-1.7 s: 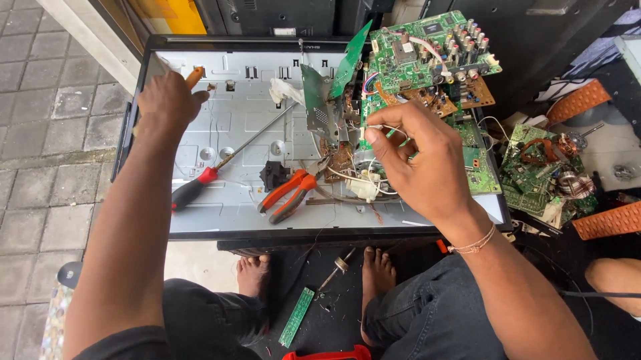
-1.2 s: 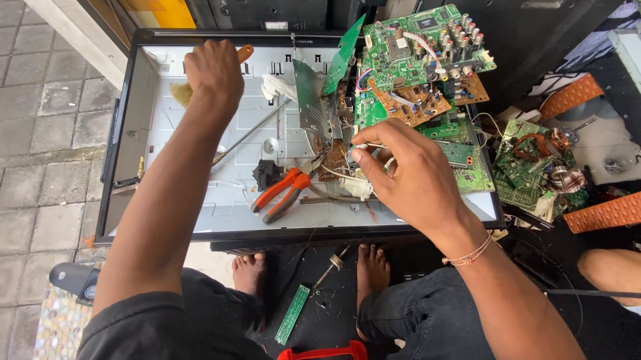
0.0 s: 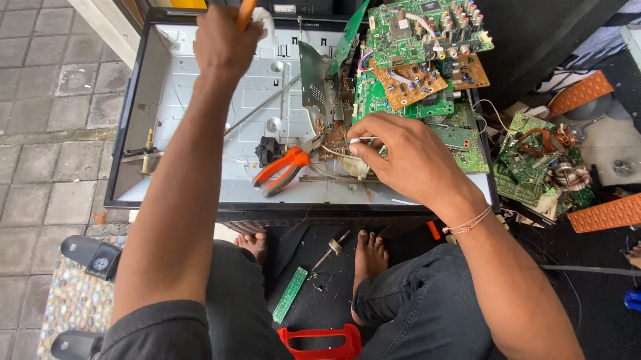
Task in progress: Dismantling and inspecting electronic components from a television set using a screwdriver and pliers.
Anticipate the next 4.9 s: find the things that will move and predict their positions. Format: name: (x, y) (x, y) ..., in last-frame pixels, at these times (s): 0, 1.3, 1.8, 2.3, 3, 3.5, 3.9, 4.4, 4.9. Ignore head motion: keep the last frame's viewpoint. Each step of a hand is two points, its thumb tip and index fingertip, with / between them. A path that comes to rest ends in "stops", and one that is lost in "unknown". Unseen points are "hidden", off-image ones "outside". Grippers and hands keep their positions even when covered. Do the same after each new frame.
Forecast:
orange-handled paintbrush: (238, 35) (253, 73) (225, 119) (248, 106) (309, 98) (200, 80) (209, 140) (235, 129) (213, 107)
crumpled white tissue: (264, 23) (353, 92) (326, 146) (336, 169) hidden hidden hidden hidden hidden
long screwdriver with red and black handle: (234, 126) (234, 126) (234, 126) (259, 126) (322, 126) (313, 124) (312, 127) (314, 126) (317, 124)
white wire with connector: (361, 140) (348, 165) hidden hidden hidden hidden hidden hidden hidden
left hand: (260, 27)/(244, 19) (273, 75)/(270, 74) (241, 127)/(237, 119) (274, 100)/(269, 107) (321, 93)/(313, 95) (206, 71)/(200, 78) (248, 134)/(214, 129) (254, 124)/(243, 117) (215, 106)/(216, 105)
right hand: (356, 147)/(355, 137) (356, 91)/(352, 78) (331, 145)/(325, 137) (353, 169)/(338, 159) (328, 199)/(337, 174) (315, 191)/(319, 169) (297, 191)/(299, 174) (299, 191)/(301, 172) (303, 194)/(307, 170)

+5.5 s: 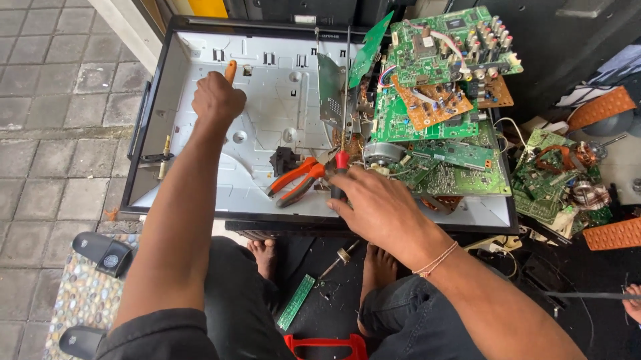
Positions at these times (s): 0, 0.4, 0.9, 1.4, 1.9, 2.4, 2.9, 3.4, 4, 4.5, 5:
orange-handled paintbrush: (222, 90) (209, 93) (224, 95) (205, 75) (323, 75) (332, 93) (353, 43) (368, 62) (291, 36) (197, 133) (189, 154)
long thin grey-white wire: (253, 125) (253, 125) (237, 82) (219, 36) (418, 71) (434, 94) (500, 38) (498, 57) (527, 58) (533, 66) (533, 66)
flat white ribbon cable: (230, 157) (230, 157) (230, 157) (230, 157) (230, 157) (230, 157) (230, 157) (230, 157) (230, 157) (230, 157) (225, 177)
brass shaft part with cream sleeve and black bracket: (164, 157) (164, 157) (164, 157) (164, 157) (164, 157) (164, 157) (164, 157) (164, 157) (164, 157) (176, 137) (191, 111)
left hand: (229, 99)/(223, 93) (224, 77)/(213, 82) (239, 100)/(226, 93) (206, 57)/(200, 57) (371, 77)/(369, 74) (382, 102)/(382, 98) (399, 22)/(395, 35) (402, 60)/(386, 63) (320, 13)/(303, 32) (238, 155)/(225, 134) (214, 176)/(221, 157)
right hand: (332, 203)/(334, 180) (337, 199)/(339, 176) (334, 206)/(333, 185) (341, 199)/(342, 179) (389, 106)/(411, 50) (447, 94)/(438, 86) (524, 65)/(528, 51) (537, 70)/(545, 54) (559, 79)/(565, 70) (469, 117)/(471, 109) (366, 150)/(360, 145)

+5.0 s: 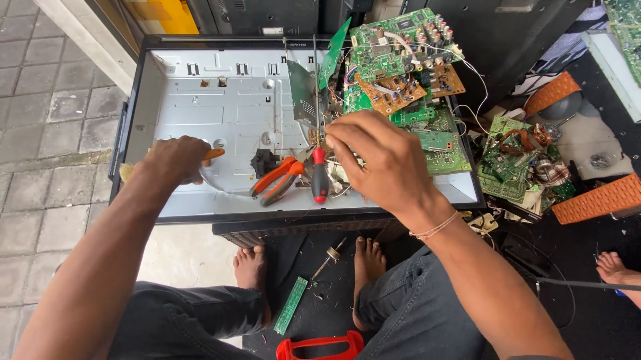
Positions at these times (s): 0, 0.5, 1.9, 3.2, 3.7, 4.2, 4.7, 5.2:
orange-handled paintbrush: (172, 163) (157, 81) (184, 138) (260, 111) (269, 123) (238, 73) (290, 42) (313, 48)
flat white ribbon cable: (208, 180) (197, 141) (233, 152) (159, 157) stops
brass shaft part with cream sleeve and black bracket: (177, 108) (188, 80) (220, 138) (317, 93) (325, 95) (334, 78) (336, 99) (342, 92)
left hand: (199, 183)/(204, 164) (203, 66)/(195, 64) (217, 121)/(215, 116) (304, 94)/(304, 78) (312, 99)/(312, 83) (260, 19)/(280, 11) outside/(317, 34) outside/(310, 38)
right hand: (333, 137)/(327, 133) (269, 119)/(275, 101) (290, 148)/(294, 140) (320, 109)/(323, 92) (333, 102)/(332, 91) (341, 93)/(337, 75) (330, 108)/(333, 68) (343, 99)/(344, 69)

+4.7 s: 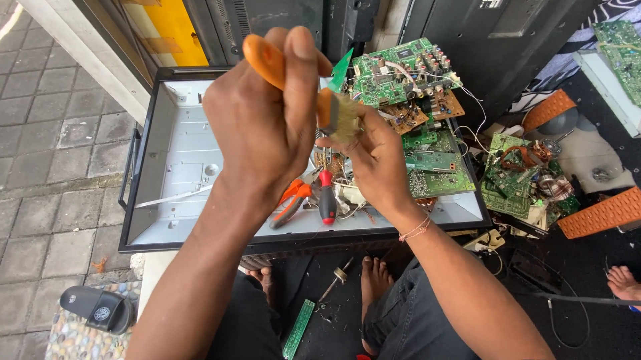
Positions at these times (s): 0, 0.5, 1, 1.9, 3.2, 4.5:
orange-handled paintbrush: (301, 90) (319, 91) (338, 98) (350, 95) (341, 95) (341, 133)
brass shaft part with cream sleeve and black bracket: (340, 132) (345, 127) (353, 115) (364, 118) stops
left hand: (293, 39)/(324, 79) (326, 48)/(317, 81) (353, 72)/(328, 92) (361, 63)/(338, 92) (362, 57)/(337, 89) (368, 120)/(375, 93)
right hand: (335, 138)/(337, 101) (347, 130)/(347, 102) (360, 127)/(351, 91) (389, 95)/(364, 79) (393, 97)/(362, 96) (354, 134)/(348, 122)

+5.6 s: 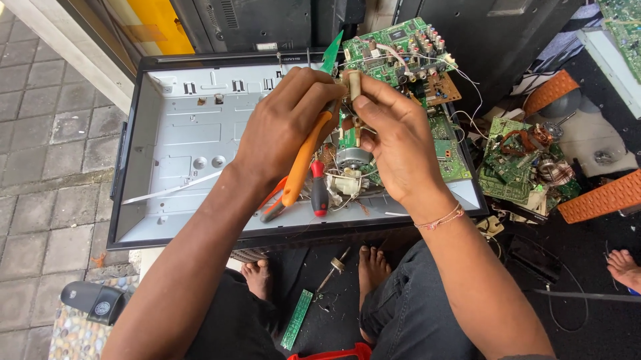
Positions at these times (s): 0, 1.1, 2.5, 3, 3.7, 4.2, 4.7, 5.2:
orange-handled paintbrush: (316, 135) (274, 123) (314, 139) (310, 132) (276, 121) (265, 110) (268, 124) (288, 126)
brass shaft part with cream sleeve and black bracket: (356, 105) (364, 119) (348, 120) (346, 130) (340, 113) (345, 113) (340, 111) (349, 104)
left hand: (333, 103)/(343, 98) (304, 105)/(303, 92) (318, 118)/(322, 110) (333, 125)/(336, 100) (307, 107)/(309, 92) (303, 90)/(300, 84) (312, 106)/(308, 99) (323, 114)/(325, 101)
right hand: (360, 105)/(349, 79) (369, 114)/(355, 84) (346, 114)/(333, 94) (341, 121)/(327, 100) (335, 122)/(332, 98) (340, 124)/(339, 104) (340, 119)/(336, 101) (353, 109)/(341, 97)

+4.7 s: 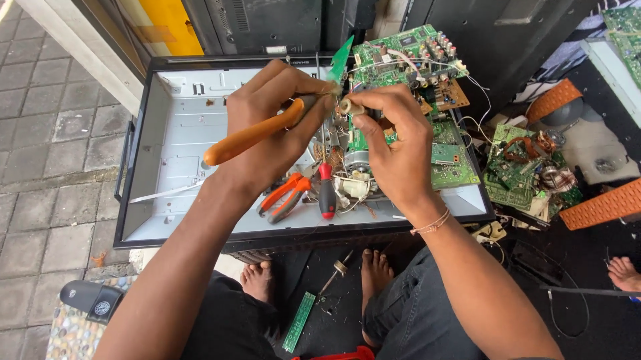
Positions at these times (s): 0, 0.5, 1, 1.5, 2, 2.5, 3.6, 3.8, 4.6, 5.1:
orange-handled paintbrush: (282, 120) (302, 123) (287, 119) (296, 123) (311, 121) (328, 124) (331, 127) (312, 120) (322, 127) (326, 135)
left hand: (326, 103)/(323, 96) (337, 112)/(340, 99) (337, 124)/(335, 114) (334, 117)/(333, 107) (350, 112)/(346, 106) (346, 113)/(345, 106) (351, 121)/(348, 111) (345, 112)/(342, 105) (343, 119)/(337, 113) (351, 114)/(342, 109)
right hand: (353, 118)/(350, 99) (365, 108)/(355, 96) (363, 111)/(351, 104) (365, 113)/(352, 103) (362, 117)/(358, 104) (357, 118)/(355, 103) (360, 125)/(354, 91) (356, 123)/(353, 93) (360, 115)/(352, 95) (361, 113)/(355, 90)

